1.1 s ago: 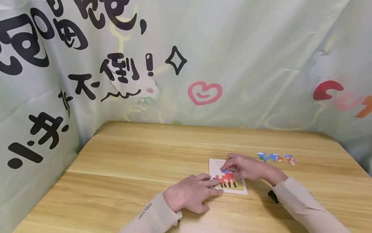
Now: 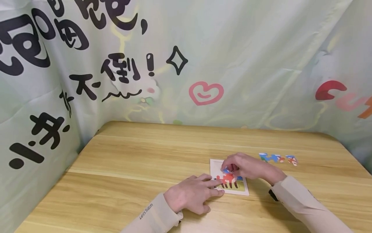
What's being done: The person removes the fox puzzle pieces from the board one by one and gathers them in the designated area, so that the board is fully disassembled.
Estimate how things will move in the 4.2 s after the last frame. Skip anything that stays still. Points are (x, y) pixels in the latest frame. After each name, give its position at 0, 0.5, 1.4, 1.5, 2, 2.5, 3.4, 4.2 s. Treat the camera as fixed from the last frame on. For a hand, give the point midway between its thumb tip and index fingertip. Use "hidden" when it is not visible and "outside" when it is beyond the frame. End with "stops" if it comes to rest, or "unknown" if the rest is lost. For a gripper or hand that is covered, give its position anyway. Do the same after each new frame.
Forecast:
blue and red fox body puzzle piece: (228, 174) (229, 173) (240, 171) (243, 170) (257, 169) (267, 169) (284, 172) (285, 172)
right hand: (230, 175) (232, 174) (243, 168) (245, 167) (258, 165) (269, 164) (285, 168) (284, 166)

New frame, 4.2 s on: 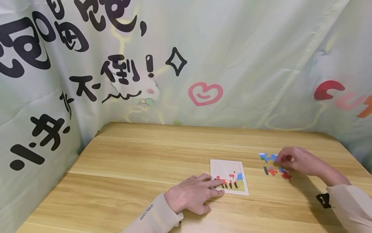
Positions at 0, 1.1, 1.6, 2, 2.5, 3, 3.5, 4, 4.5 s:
right hand: (283, 166) (248, 172) (240, 176) (238, 178) (239, 177) (239, 177) stops

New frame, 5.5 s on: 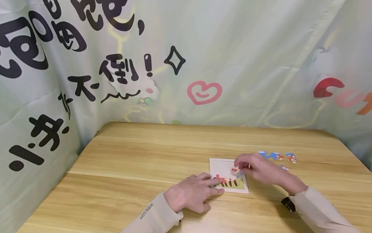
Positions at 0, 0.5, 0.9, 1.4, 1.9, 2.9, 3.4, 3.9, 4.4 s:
white and blue fox chest puzzle piece: (238, 171) (256, 163) (274, 161) (294, 167) (301, 174) stops
right hand: (241, 171) (260, 162) (278, 160) (296, 164) (302, 170) (285, 162) (246, 167) (227, 176) (225, 178)

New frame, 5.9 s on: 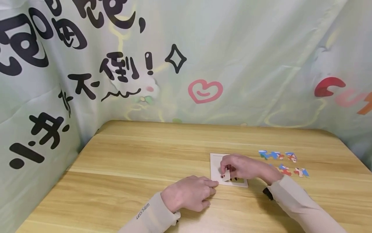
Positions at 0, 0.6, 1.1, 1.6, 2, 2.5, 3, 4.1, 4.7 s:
red and green fox tail corner puzzle piece: (226, 175) (224, 170) (240, 168) (258, 175) (270, 178) (273, 184) stops
right hand: (230, 176) (227, 175) (244, 167) (260, 172) (270, 175) (274, 181) (258, 169) (234, 179) (237, 176)

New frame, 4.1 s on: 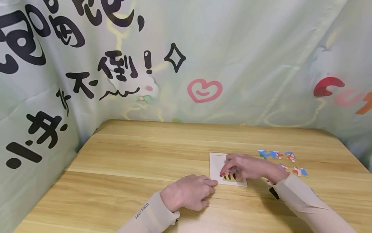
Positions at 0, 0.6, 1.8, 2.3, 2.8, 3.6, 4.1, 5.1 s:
fox legs puzzle piece: (228, 176) (231, 172) (252, 170) (270, 174) (284, 182) (288, 190) stops
right hand: (233, 178) (236, 176) (251, 170) (269, 173) (283, 180) (285, 176) (251, 170) (239, 179)

